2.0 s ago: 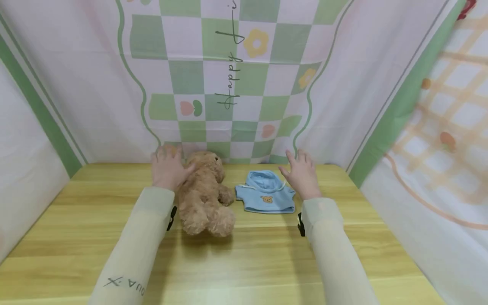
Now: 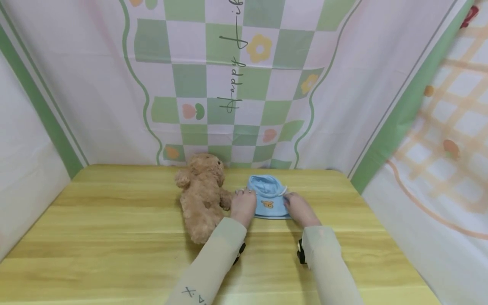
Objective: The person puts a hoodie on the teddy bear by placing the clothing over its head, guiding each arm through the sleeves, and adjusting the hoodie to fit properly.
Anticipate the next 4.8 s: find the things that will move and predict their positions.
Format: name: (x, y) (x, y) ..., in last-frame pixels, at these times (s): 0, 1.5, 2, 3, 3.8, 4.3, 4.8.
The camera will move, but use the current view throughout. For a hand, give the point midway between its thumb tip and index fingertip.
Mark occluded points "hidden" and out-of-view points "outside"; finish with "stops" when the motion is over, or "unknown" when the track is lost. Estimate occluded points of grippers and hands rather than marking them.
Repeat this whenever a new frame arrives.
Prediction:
small light blue hoodie: (268, 198) (269, 206) (270, 207) (261, 177) (224, 171) (215, 171) (210, 174)
left hand: (262, 198) (266, 204) (266, 202) (256, 173) (218, 161) (209, 162) (203, 168)
right hand: (294, 198) (292, 204) (292, 203) (287, 173) (252, 167) (242, 170) (237, 178)

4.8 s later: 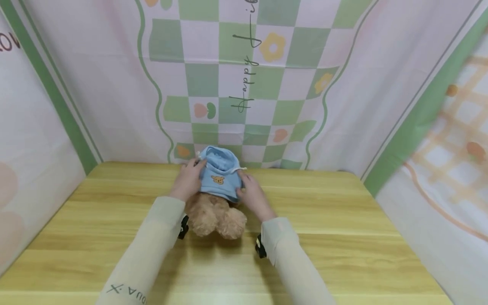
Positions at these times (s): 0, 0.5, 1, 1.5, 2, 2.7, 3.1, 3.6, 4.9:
brown teddy bear: (215, 204) (213, 203) (212, 204) (215, 205) (225, 207) (235, 210) (245, 212) (244, 212) (239, 210)
small light blue hoodie: (220, 174) (216, 176) (217, 177) (221, 177) (227, 178) (235, 180) (243, 182) (242, 182) (238, 180)
left hand: (213, 167) (210, 170) (210, 172) (215, 174) (221, 178) (229, 183) (237, 187) stops
right hand: (247, 178) (243, 184) (243, 185) (249, 188) (258, 187) (268, 186) (276, 184) (275, 186) (262, 182)

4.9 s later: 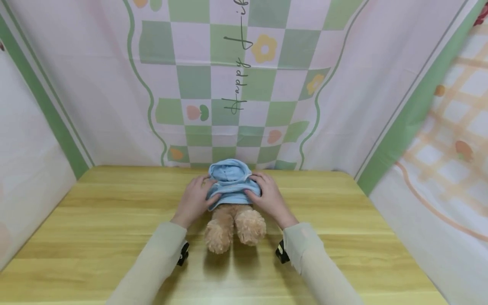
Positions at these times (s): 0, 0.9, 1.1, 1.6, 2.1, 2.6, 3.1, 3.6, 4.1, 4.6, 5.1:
brown teddy bear: (233, 213) (235, 212) (235, 212) (235, 212) (237, 207) (244, 207) (245, 213) (241, 212) (237, 213) (233, 217) (230, 219)
small light blue hoodie: (232, 182) (233, 181) (233, 181) (235, 181) (238, 173) (243, 159) (245, 168) (239, 171) (236, 172) (232, 173) (232, 169)
left hand: (230, 187) (230, 189) (230, 188) (232, 185) (232, 172) (234, 159) (242, 166) (237, 173) (233, 175) (229, 175) (230, 171)
right hand: (257, 184) (261, 183) (261, 186) (261, 185) (264, 172) (267, 161) (268, 171) (263, 175) (259, 176) (256, 176) (259, 169)

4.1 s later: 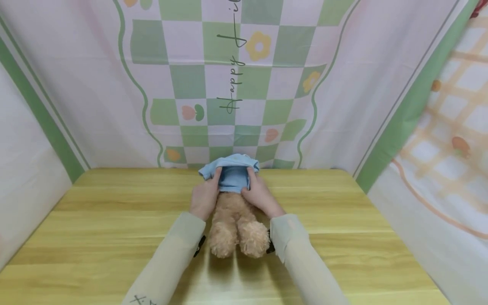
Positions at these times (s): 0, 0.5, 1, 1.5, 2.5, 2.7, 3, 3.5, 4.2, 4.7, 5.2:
brown teddy bear: (235, 213) (230, 218) (228, 219) (226, 221) (224, 225) (222, 225) stops
small light blue hoodie: (233, 172) (229, 173) (229, 169) (232, 162) (231, 172) (230, 173) (229, 174) stops
left hand: (230, 175) (226, 175) (227, 171) (229, 167) (226, 177) (224, 178) (223, 178) (223, 180) (224, 181) (222, 183) (221, 187)
right hand: (257, 176) (253, 176) (256, 169) (258, 164) (257, 172) (255, 177) (255, 179) (253, 180) (254, 182) (254, 185) (255, 191)

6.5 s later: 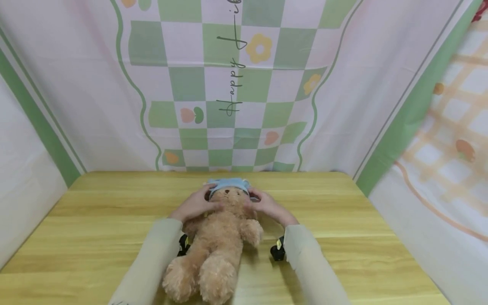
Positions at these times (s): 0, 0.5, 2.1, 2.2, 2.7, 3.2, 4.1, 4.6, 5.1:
brown teddy bear: (218, 233) (219, 231) (224, 223) (223, 224) (226, 225) (228, 227) stops
left hand: (232, 192) (235, 196) (231, 196) (230, 195) (226, 198) (228, 201) (232, 198) stops
right hand: (254, 195) (254, 202) (254, 196) (255, 197) (257, 197) (261, 204) (249, 197) stops

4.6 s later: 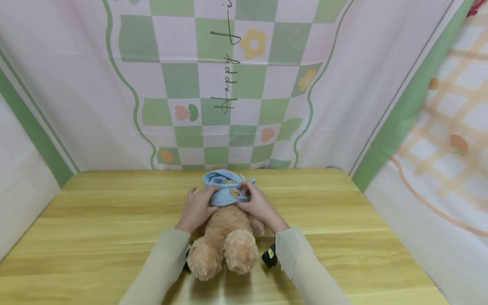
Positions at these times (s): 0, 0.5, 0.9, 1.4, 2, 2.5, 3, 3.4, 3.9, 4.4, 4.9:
left hand: (230, 198) (230, 198) (235, 196) (236, 195) (232, 195) (232, 195) (246, 200) (246, 205) (245, 205) (242, 204) (243, 209)
right hand: (246, 195) (246, 194) (248, 194) (248, 196) (254, 198) (254, 203) (256, 197) (257, 197) (256, 202) (253, 197) (254, 204)

